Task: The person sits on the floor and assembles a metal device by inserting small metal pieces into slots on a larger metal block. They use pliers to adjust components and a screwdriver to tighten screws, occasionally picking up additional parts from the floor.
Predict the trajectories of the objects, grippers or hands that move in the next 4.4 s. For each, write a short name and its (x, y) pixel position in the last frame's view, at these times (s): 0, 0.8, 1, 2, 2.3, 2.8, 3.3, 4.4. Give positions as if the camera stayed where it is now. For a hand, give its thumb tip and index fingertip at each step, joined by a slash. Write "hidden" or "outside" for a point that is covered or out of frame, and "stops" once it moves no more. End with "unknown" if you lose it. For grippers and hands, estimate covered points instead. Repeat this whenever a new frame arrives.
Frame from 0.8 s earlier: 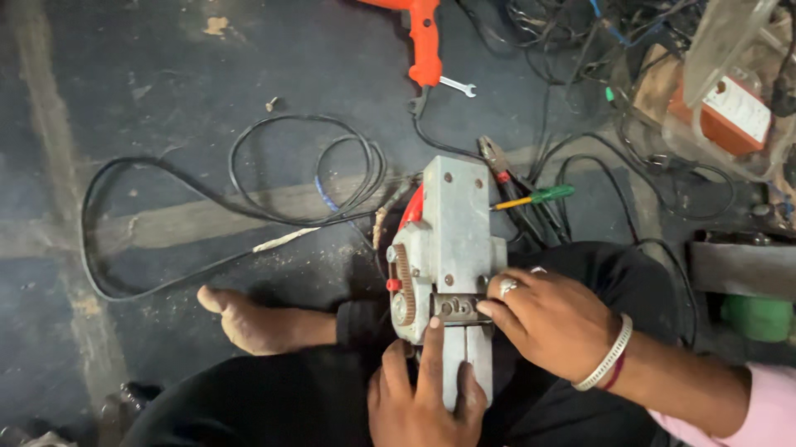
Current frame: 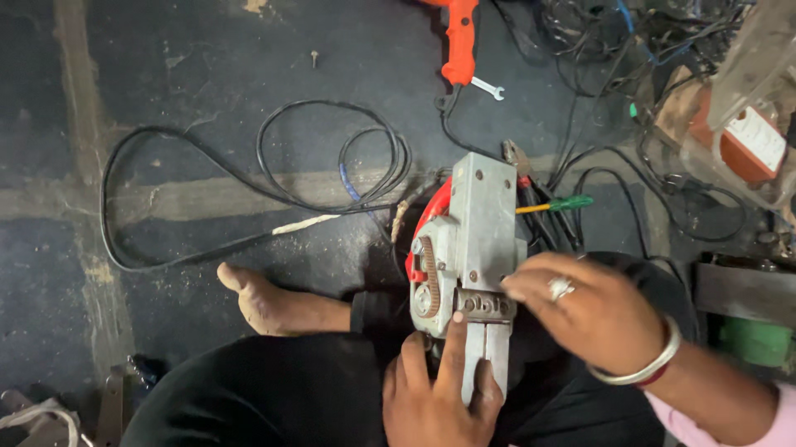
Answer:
small metal bolt: hidden hidden hidden hidden (580, 245) (511, 276) (473, 284) (477, 291)
grey metal device with gear: (473, 263) (473, 269) (470, 271) (478, 238) (483, 251) (481, 258) (478, 254) (477, 252)
left hand: (486, 371)/(457, 315) (480, 372)/(451, 322) (476, 367)/(446, 323) (457, 322)/(430, 276) (478, 336)/(456, 296) (491, 356)/(463, 303) stops
right hand: (518, 303)/(512, 286) (573, 248)/(569, 236) (549, 250)/(542, 236) (562, 196)/(557, 190) (591, 256)/(586, 243) (527, 295)/(525, 270) (499, 303)/(487, 290) (492, 307)/(486, 291)

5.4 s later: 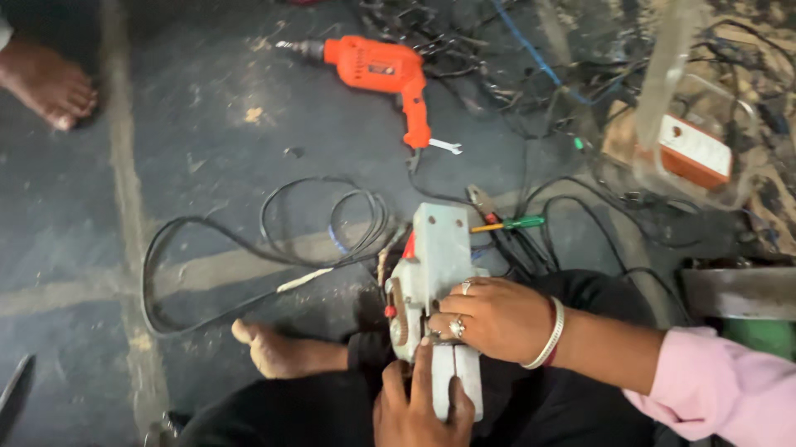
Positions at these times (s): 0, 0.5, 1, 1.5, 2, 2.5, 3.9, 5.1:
pliers with red and black handles: (493, 220) (498, 224) (539, 187) (564, 323) (505, 350) (484, 292) (464, 316) (459, 366)
green and yellow screwdriver: (504, 225) (495, 225) (464, 210) stops
small metal bolt: (436, 328) (435, 328) (435, 328) (435, 328) (435, 328) (435, 328) (432, 340) (422, 338)
grey metal device with gear: (437, 296) (446, 299) (454, 301) (453, 301) (446, 305) (440, 310) (439, 304) (439, 314)
left hand: (460, 387)/(425, 339) (453, 386)/(426, 340) (453, 392)/(428, 342) (453, 391)/(425, 341) (451, 396)/(422, 347) (450, 400)/(419, 348) (448, 399)/(393, 356) (455, 398)/(394, 362)
right hand: (454, 338)/(439, 327) (510, 250)/(516, 218) (555, 207)/(558, 209) (639, 403)/(597, 366) (544, 419)/(499, 380) (531, 307)/(512, 288) (501, 318)/(494, 309) (495, 413)/(485, 377)

